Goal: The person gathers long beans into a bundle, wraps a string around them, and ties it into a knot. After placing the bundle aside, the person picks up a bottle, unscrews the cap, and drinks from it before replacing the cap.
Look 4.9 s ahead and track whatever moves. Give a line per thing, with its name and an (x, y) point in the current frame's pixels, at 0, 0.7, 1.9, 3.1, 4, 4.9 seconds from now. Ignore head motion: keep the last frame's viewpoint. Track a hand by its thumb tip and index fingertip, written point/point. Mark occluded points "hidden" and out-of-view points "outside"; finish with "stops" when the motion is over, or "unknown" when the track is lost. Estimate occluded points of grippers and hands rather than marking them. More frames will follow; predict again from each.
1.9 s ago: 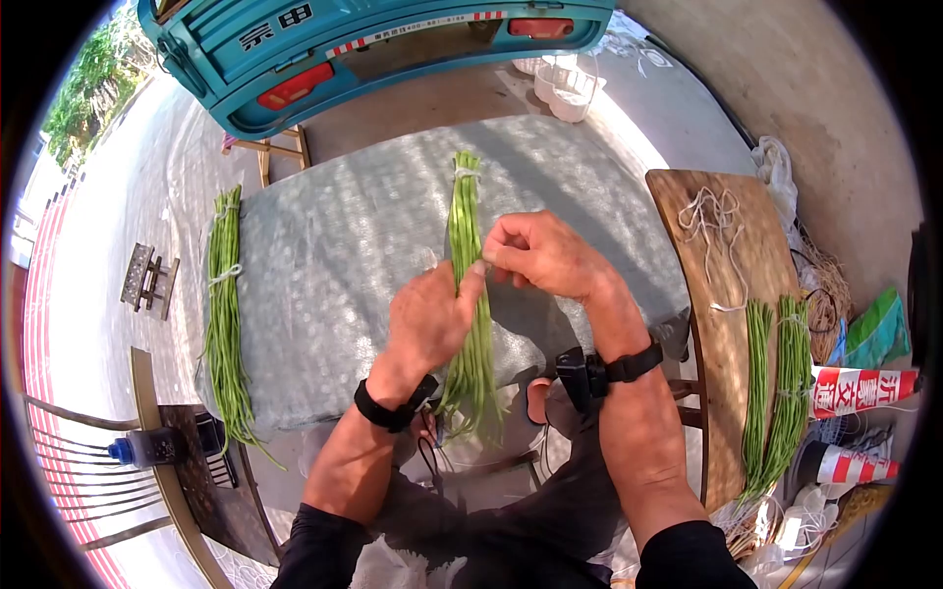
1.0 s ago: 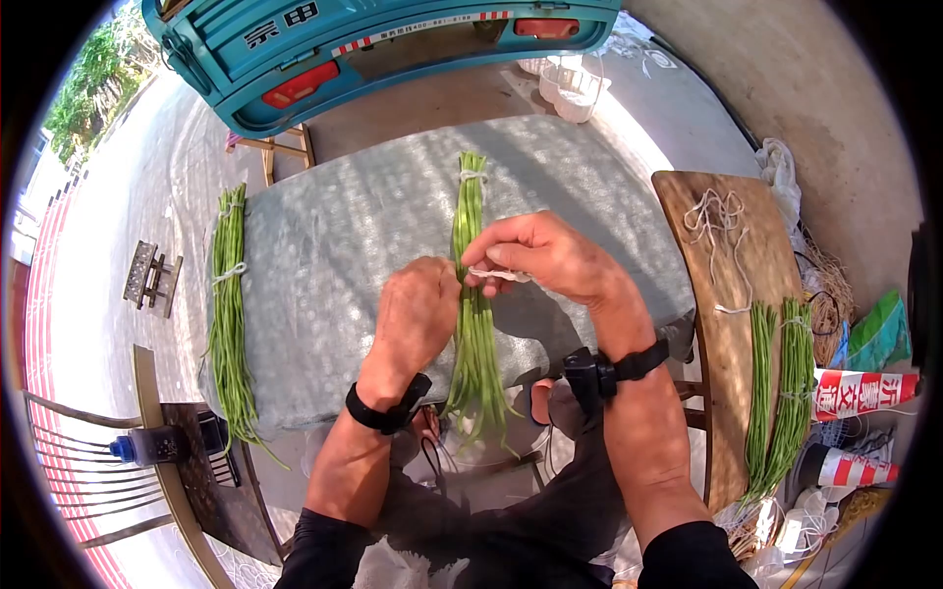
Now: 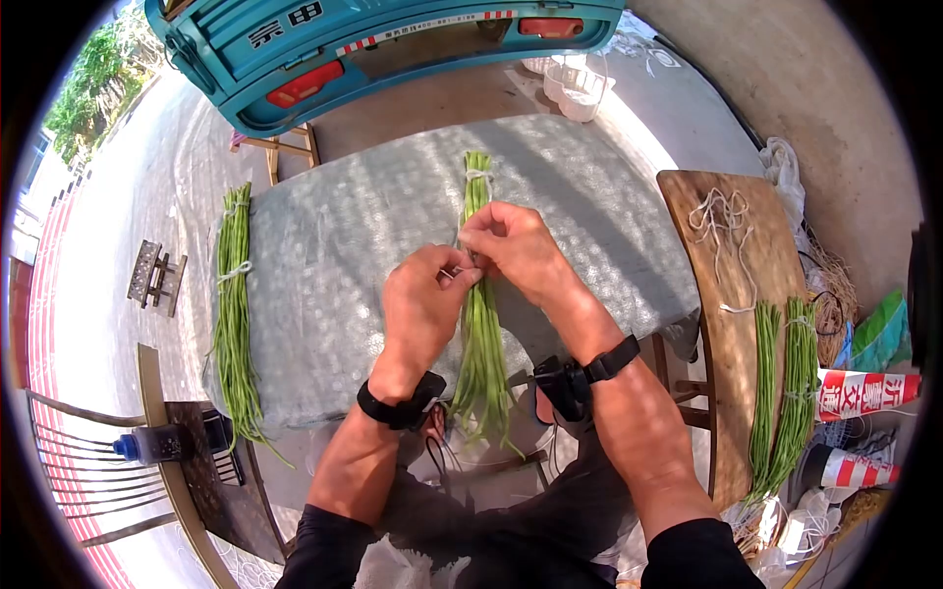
left hand: (472, 272)/(464, 264) (470, 271)/(461, 263) (451, 250)/(449, 260) (459, 290)/(456, 282) (451, 283)/(451, 276) (464, 269)/(468, 267)
right hand: (466, 236)/(468, 239) (487, 244)/(473, 243) (468, 266)/(476, 267) (471, 273)/(479, 272) (480, 282)/(483, 268) (483, 270)/(480, 263)

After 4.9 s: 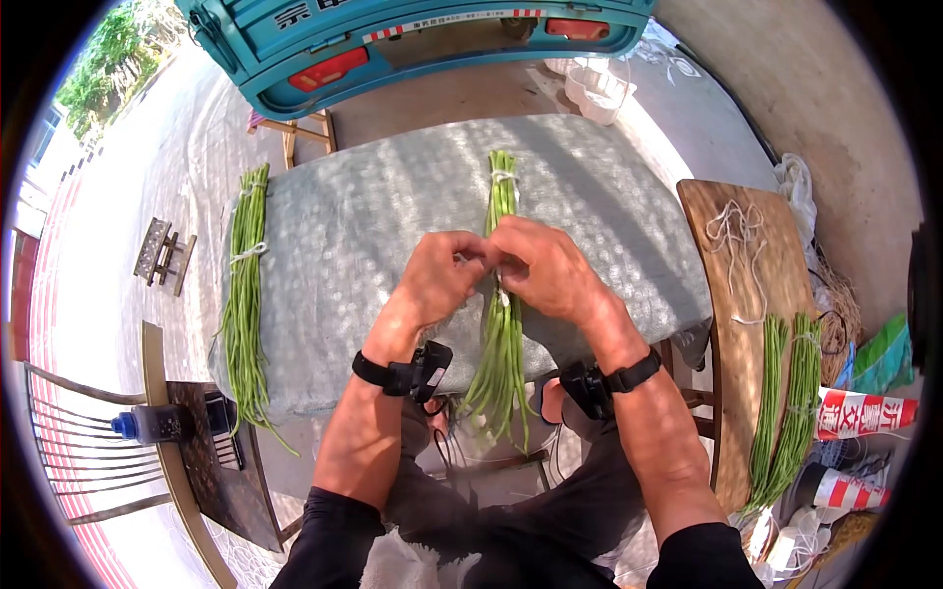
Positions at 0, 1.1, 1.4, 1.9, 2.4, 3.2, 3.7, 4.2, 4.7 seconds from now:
bundle of green long beans: (502, 297) (498, 296) (497, 296) (499, 296) (497, 289) (511, 247) (188, 318) (58, 392) (196, 284)
white string: (497, 277) (497, 276) (496, 279) (492, 276) (498, 279) (486, 303) (185, 346) (52, 412) hidden
left hand: (488, 262)/(491, 261) (474, 270)/(469, 264) (466, 272)/(461, 266) (466, 259)/(461, 252) (509, 282)/(473, 263) (515, 298)/(507, 259) (160, 318)/(199, 275) (47, 382)/(59, 380) (197, 257)/(185, 260)
right hand: (508, 264)/(507, 257) (526, 282)/(524, 272) (531, 290)/(528, 281) (546, 246)/(543, 238) (523, 235)/(532, 236) (522, 227)/(490, 206) (513, 261)/(463, 221) (529, 267)/(483, 229) (504, 276)/(474, 243)

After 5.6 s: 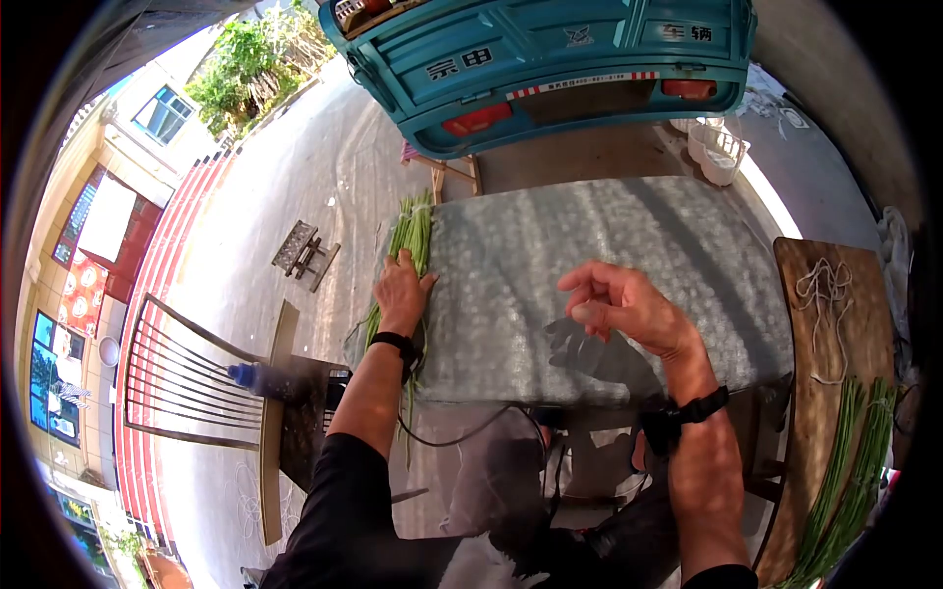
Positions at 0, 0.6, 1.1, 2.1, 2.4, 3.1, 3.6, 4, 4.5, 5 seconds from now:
bundle of green long beans: (396, 272) (396, 275) (395, 312) stops
dark translucent drink bottle: (277, 383) (277, 383) (277, 383) (277, 383) (277, 383) (277, 383) (277, 383) (270, 382) (259, 383) (228, 401)
blue bottle cap: (240, 374) (240, 374) (240, 374) (240, 374) (240, 374) (240, 374) (240, 374) (238, 374) (222, 376) (177, 394)
left hand: (427, 276)/(407, 261) (418, 282)/(402, 265) (342, 287)/(341, 281) (489, 464)/(506, 470) (494, 493)/(501, 492) (275, 419)/(274, 418) (269, 397)/(248, 406) (277, 371)/(251, 384) (260, 373)/(243, 378) (227, 394)/(205, 386)
right hand: (577, 314)/(567, 291) (568, 319)/(560, 298) (662, 245)/(654, 237) (750, 398)/(730, 407) (717, 426)/(718, 432) (668, 445)/(676, 447) (661, 434)/(670, 439) (661, 430)/(670, 436) (657, 422)/(664, 428) (660, 433)/(670, 438)

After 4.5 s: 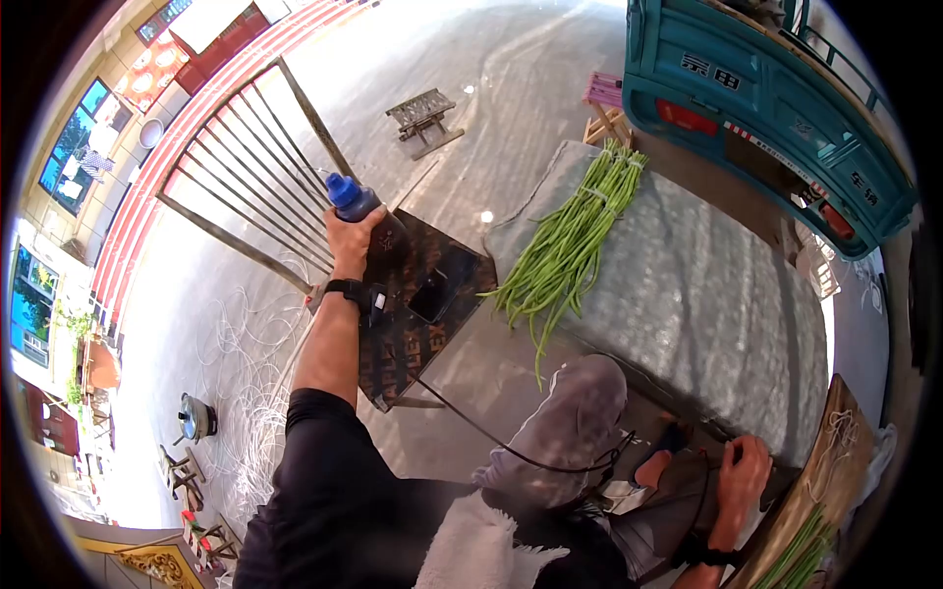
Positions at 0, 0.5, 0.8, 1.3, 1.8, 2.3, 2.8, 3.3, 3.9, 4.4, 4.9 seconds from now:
dark translucent drink bottle: (367, 218) (354, 218) (416, 269) (688, 440) (669, 449) (650, 448) (651, 435) (649, 432) (639, 436) (667, 446) (699, 455)
blue bottle cap: (340, 188) (303, 177) (343, 221) (720, 447) (724, 451) (701, 446) (696, 424) (690, 419) (675, 424) (717, 440) (751, 459)
long pale wooden plank: (383, 216) (383, 216) (383, 216) (383, 216) (383, 216) (352, 291) (332, 260) (334, 254) (333, 261) (325, 275) (325, 275)
left hand: (382, 208)/(349, 203) (369, 211)/(327, 188) (445, 296)/(386, 220) (676, 507)/(682, 408) (350, 337)/(342, 332) (313, 370)/(303, 352) (274, 321)/(264, 326) (279, 306)/(275, 309) (279, 310)/(265, 303) (336, 256)/(330, 247) (674, 479)/(693, 443)
right hand: (734, 446)/(738, 452) (735, 454)/(740, 461) (709, 467)/(720, 453) (628, 486)/(690, 420) (637, 488)/(688, 435) (615, 489)/(664, 422) (615, 474)/(660, 412) (615, 470)/(658, 424) (602, 475)/(646, 428) (634, 485)/(682, 444) (658, 498)/(725, 436)

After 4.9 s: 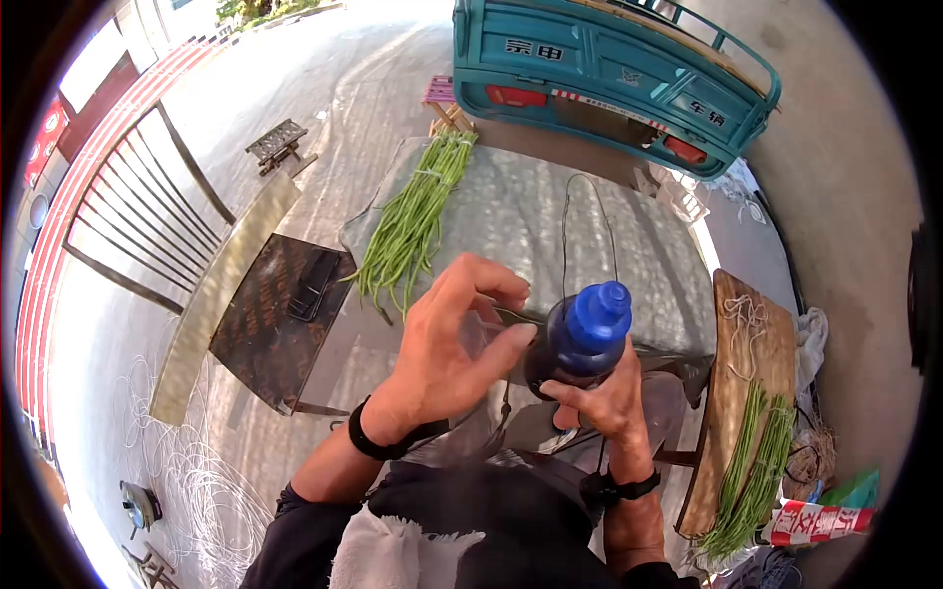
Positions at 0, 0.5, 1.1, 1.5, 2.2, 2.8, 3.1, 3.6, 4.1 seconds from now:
dark translucent drink bottle: (575, 346) (583, 379) (587, 388) (573, 402) (566, 406) (567, 413) (566, 414) (563, 407) (644, 431)
blue bottle cap: (606, 306) (597, 355) (615, 368) (585, 383) (576, 384) (576, 390) (589, 396) (584, 369) (476, 316)
left hand: (527, 335)/(519, 289) (590, 389)/(612, 324) (608, 397)/(633, 327) (595, 395)/(597, 348) (581, 397)/(594, 351) (581, 405)/(594, 359) (595, 415)/(625, 366) (603, 388)/(578, 340) (433, 281)/(460, 290)
right hand: (546, 387)/(587, 316) (539, 415)/(588, 334) (539, 430)/(582, 345) (533, 445)/(568, 359) (533, 437)/(563, 369) (538, 443)/(562, 379) (531, 449)/(563, 372) (530, 452)/(568, 365) (595, 476)/(665, 360)

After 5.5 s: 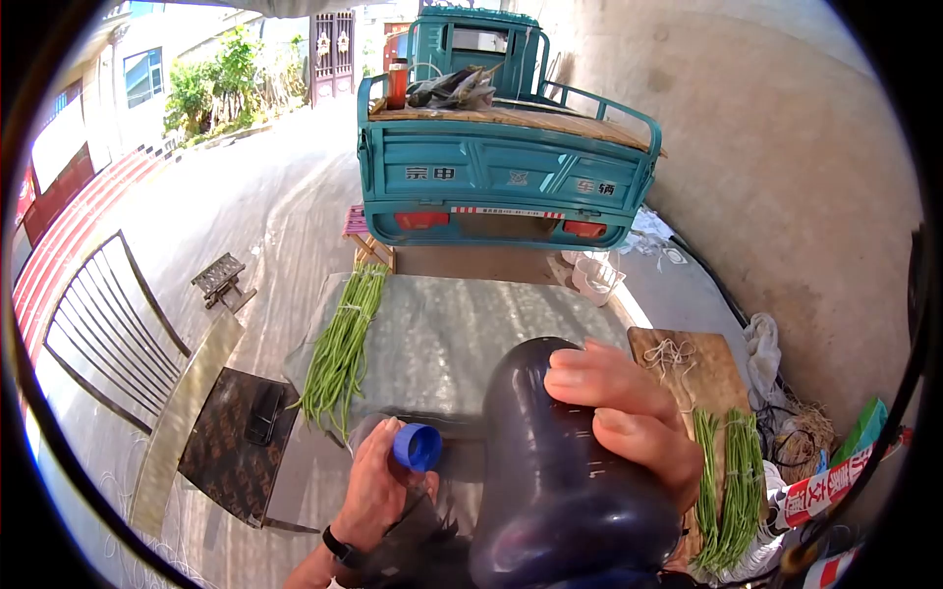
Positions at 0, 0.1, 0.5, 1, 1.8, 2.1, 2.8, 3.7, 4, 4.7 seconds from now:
dark translucent drink bottle: (567, 471) (578, 469) (624, 478) (665, 465) (666, 463) (666, 462) (688, 460) (706, 460) (706, 457) (710, 453)
blue bottle cap: (417, 446) (418, 448) (421, 446) (427, 446) (427, 448) (428, 448) (436, 451) (439, 452) (440, 453) (464, 461)
left hand: (389, 420)/(406, 433) (390, 421)/(406, 433) (394, 422)/(406, 436) (400, 427)/(412, 440) (398, 429)/(413, 443) (399, 428)/(416, 442) (408, 435)/(426, 444) (413, 433)/(436, 441) (415, 435)/(439, 442) (443, 459)/(451, 439)
right hand: (549, 486)/(592, 425) (557, 483)/(602, 430) (589, 486)/(649, 453) (617, 474)/(716, 448) (615, 471)/(720, 448) (611, 465)/(716, 441) (635, 469)/(742, 439) (676, 484)/(755, 443) (669, 477)/(751, 434) (687, 479)/(756, 438)

